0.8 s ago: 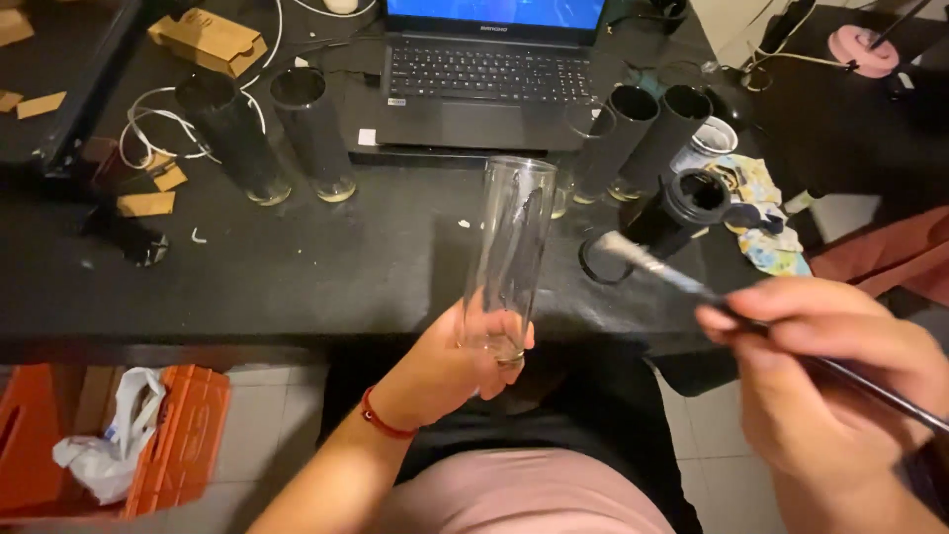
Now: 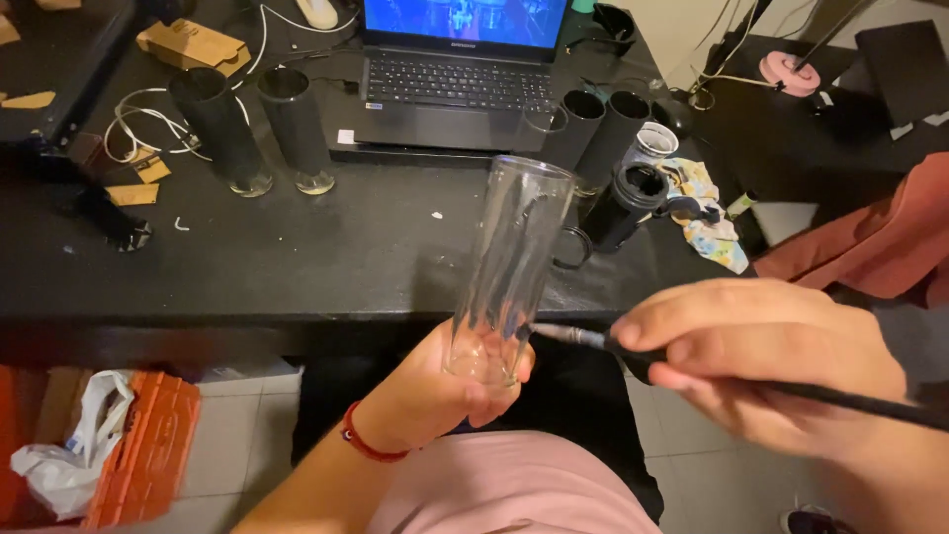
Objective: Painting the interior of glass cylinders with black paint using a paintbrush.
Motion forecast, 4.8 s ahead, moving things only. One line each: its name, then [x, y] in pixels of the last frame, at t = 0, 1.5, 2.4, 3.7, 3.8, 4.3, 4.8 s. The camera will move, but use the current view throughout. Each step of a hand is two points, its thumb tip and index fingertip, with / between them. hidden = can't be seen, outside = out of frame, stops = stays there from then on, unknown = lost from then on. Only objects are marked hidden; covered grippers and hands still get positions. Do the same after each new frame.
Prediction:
clear glass cylinder: [510, 270] [519, 344] [518, 332] [516, 344] [518, 347] [519, 344] [523, 338]
black-handled paintbrush: [741, 380] [792, 346] [595, 458] [596, 474] [645, 445] [702, 425] [663, 448]
left hand: [492, 399]/[524, 335] [494, 469]/[504, 414] [504, 444]/[514, 383] [500, 454]/[507, 404] [498, 456]/[503, 411] [501, 457]/[489, 420] [500, 448]/[502, 407]
right hand: [690, 371]/[673, 359] [782, 393]/[778, 378] [635, 514]/[607, 474] [617, 510]/[608, 469] [659, 483]/[635, 448] [709, 456]/[680, 445] [687, 484]/[635, 443]

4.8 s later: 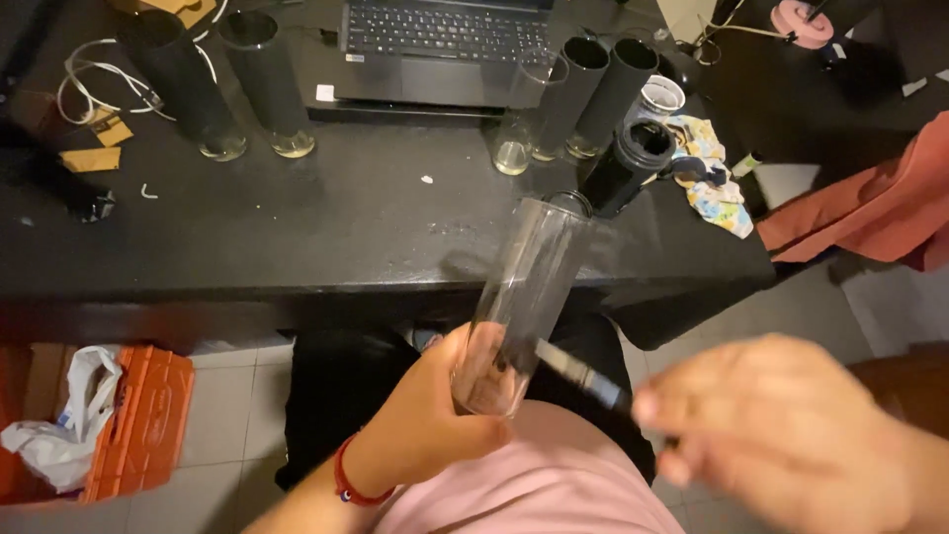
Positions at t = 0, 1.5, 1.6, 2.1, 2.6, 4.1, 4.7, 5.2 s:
clear glass cylinder: [522, 309] [529, 321] [528, 319] [517, 342] [504, 344] hidden [461, 337] [449, 181]
black-handled paintbrush: [675, 426] [700, 474] [729, 403] [805, 329] [798, 325] [818, 273] [896, 197] [832, 148]
left hand: [498, 424]/[500, 381] [467, 442]/[521, 423] [453, 435]/[540, 397] [440, 443]/[532, 419] [433, 442]/[507, 396] unknown
right hand: [699, 462]/[645, 420] [724, 485]/[708, 466] [749, 420]/[707, 401] [786, 360]/[822, 351] [778, 368]/[753, 330] [815, 266]/[780, 290] [940, 198]/[904, 225] [890, 157]/[867, 152]

